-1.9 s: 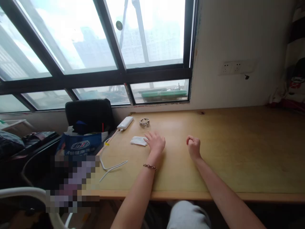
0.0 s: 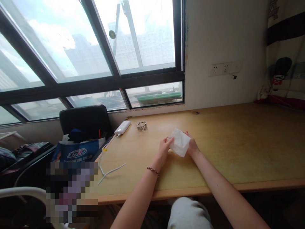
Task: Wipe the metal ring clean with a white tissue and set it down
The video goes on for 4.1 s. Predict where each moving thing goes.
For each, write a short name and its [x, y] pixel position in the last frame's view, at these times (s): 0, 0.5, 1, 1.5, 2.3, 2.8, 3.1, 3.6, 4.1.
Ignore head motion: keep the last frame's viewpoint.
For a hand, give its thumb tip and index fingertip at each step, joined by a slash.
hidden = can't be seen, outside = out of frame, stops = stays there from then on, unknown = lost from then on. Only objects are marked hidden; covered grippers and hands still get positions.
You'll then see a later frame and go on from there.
white tissue: [180, 142] [176, 142] [178, 147] [174, 142] [174, 143] [180, 139] [182, 139] [183, 136] [187, 134]
shiny faceted ring (ashtray-like): [142, 126] [142, 126] [142, 126] [142, 126] [142, 126] [142, 126] [146, 126] [153, 126] [183, 133]
left hand: [174, 138]/[175, 139] [171, 138]/[171, 137] [173, 140]/[174, 140] [167, 137]/[169, 136] [169, 136]/[171, 135] [158, 131]/[158, 130] unknown
right hand: [186, 132]/[181, 133] [183, 135]/[183, 133] [181, 136]/[181, 135] [180, 136]/[179, 136] [179, 137]/[177, 136] [184, 135]/[184, 134] [183, 135]/[182, 135] [186, 132]/[186, 132] [186, 132]/[185, 131]

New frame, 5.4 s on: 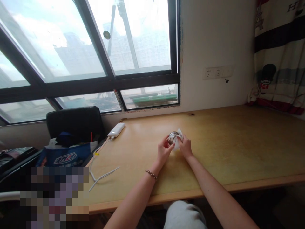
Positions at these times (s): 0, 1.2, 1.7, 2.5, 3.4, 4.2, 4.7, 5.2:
white tissue: [178, 139] [176, 145] [178, 149] [179, 146] [183, 139] [177, 134] [172, 139] [186, 143]
shiny faceted ring (ashtray-like): [173, 138] [171, 141] [176, 138] [174, 139] [172, 137] [169, 135] [171, 135] [189, 135]
left hand: [175, 144]/[171, 136] [164, 137]/[174, 141] [177, 143]/[177, 137] [177, 144]/[177, 143] [172, 139]/[173, 137] [173, 140]/[173, 137] [175, 142]/[170, 132] [124, 209]/[129, 200]
right hand: [179, 137]/[177, 137] [177, 141]/[175, 139] [176, 138]/[176, 144] [179, 137]/[179, 142] [186, 131]/[186, 130] [172, 142]/[169, 137] [176, 137]/[171, 136] [191, 132]/[188, 133]

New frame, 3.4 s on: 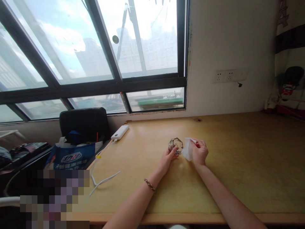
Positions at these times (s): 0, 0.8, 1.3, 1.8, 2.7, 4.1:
white tissue: [188, 149] [181, 144] [176, 149] [191, 154] stops
shiny faceted ring (ashtray-like): [175, 146] [172, 145] [174, 146] [194, 145] [197, 147] [190, 150]
left hand: [175, 148]/[177, 145] [176, 150]/[176, 146] [178, 153]/[173, 140] [118, 225]/[125, 214] [75, 191]/[57, 189] [186, 147]/[188, 149]
right hand: [191, 140]/[192, 139] [175, 153]/[172, 146] [180, 148]/[174, 145] [197, 142]/[193, 142] [202, 144]/[203, 147] [198, 141]/[198, 145]

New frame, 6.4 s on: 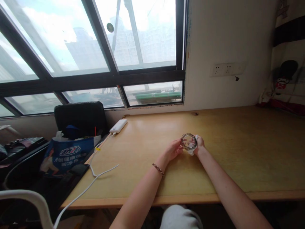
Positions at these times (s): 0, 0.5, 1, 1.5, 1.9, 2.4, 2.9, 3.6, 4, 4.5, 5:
white tissue: [191, 148] [192, 145] [189, 144] [185, 141] [187, 146] [179, 133] [183, 129] [186, 142] [181, 137] [179, 136] [179, 139]
shiny faceted ring (ashtray-like): [189, 142] [189, 137] [184, 133] [182, 133] [186, 133] [187, 134] [188, 138] [189, 134] [184, 131] [182, 132] [180, 135]
left hand: [182, 139]/[186, 140] [191, 145]/[188, 139] [183, 138]/[188, 139] [177, 135]/[181, 134] [182, 144]/[185, 137] [176, 136]/[178, 132] [188, 142]/[190, 134] [179, 136]/[185, 138] [176, 134]/[181, 134] [176, 134]/[179, 131] [174, 133]/[178, 133]

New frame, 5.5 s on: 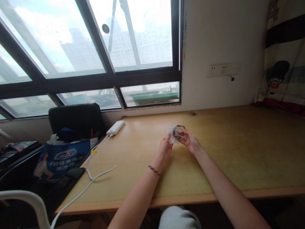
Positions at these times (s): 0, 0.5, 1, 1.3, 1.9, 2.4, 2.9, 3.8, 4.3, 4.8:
white tissue: [173, 135] [174, 132] [177, 136] [173, 135] [177, 134] [179, 145] [173, 143] [176, 139] [175, 136] [174, 134]
shiny faceted ring (ashtray-like): [180, 133] [181, 135] [180, 134] [181, 136] [182, 136] [180, 136] [174, 134] [194, 124] [214, 121] [213, 122]
left hand: [171, 134]/[174, 133] [177, 138]/[181, 135] [182, 143]/[184, 145] [178, 141]/[179, 141] [176, 137]/[176, 141] [178, 136]/[181, 141] [172, 135]/[173, 138] [171, 134]/[176, 135] [170, 135]/[171, 135] [171, 135]/[171, 134]
right hand: [185, 130]/[183, 131] [184, 132]/[184, 133] [182, 133]/[184, 132] [183, 132]/[183, 134] [186, 131]/[183, 132] [187, 130]/[183, 134] [177, 141]/[174, 136] [196, 128]/[196, 126] [214, 123]/[215, 123] [214, 124]/[215, 123]

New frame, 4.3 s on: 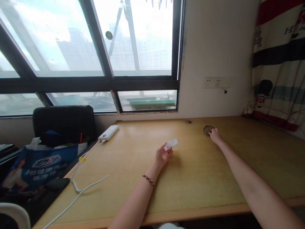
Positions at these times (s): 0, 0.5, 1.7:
white tissue: [171, 144] [170, 143] [178, 146]
left hand: [166, 143]/[168, 144] [168, 144]/[167, 142] [174, 148]/[175, 147]
right hand: [209, 132]/[210, 132] [209, 133]/[210, 132] [183, 140]/[181, 141]

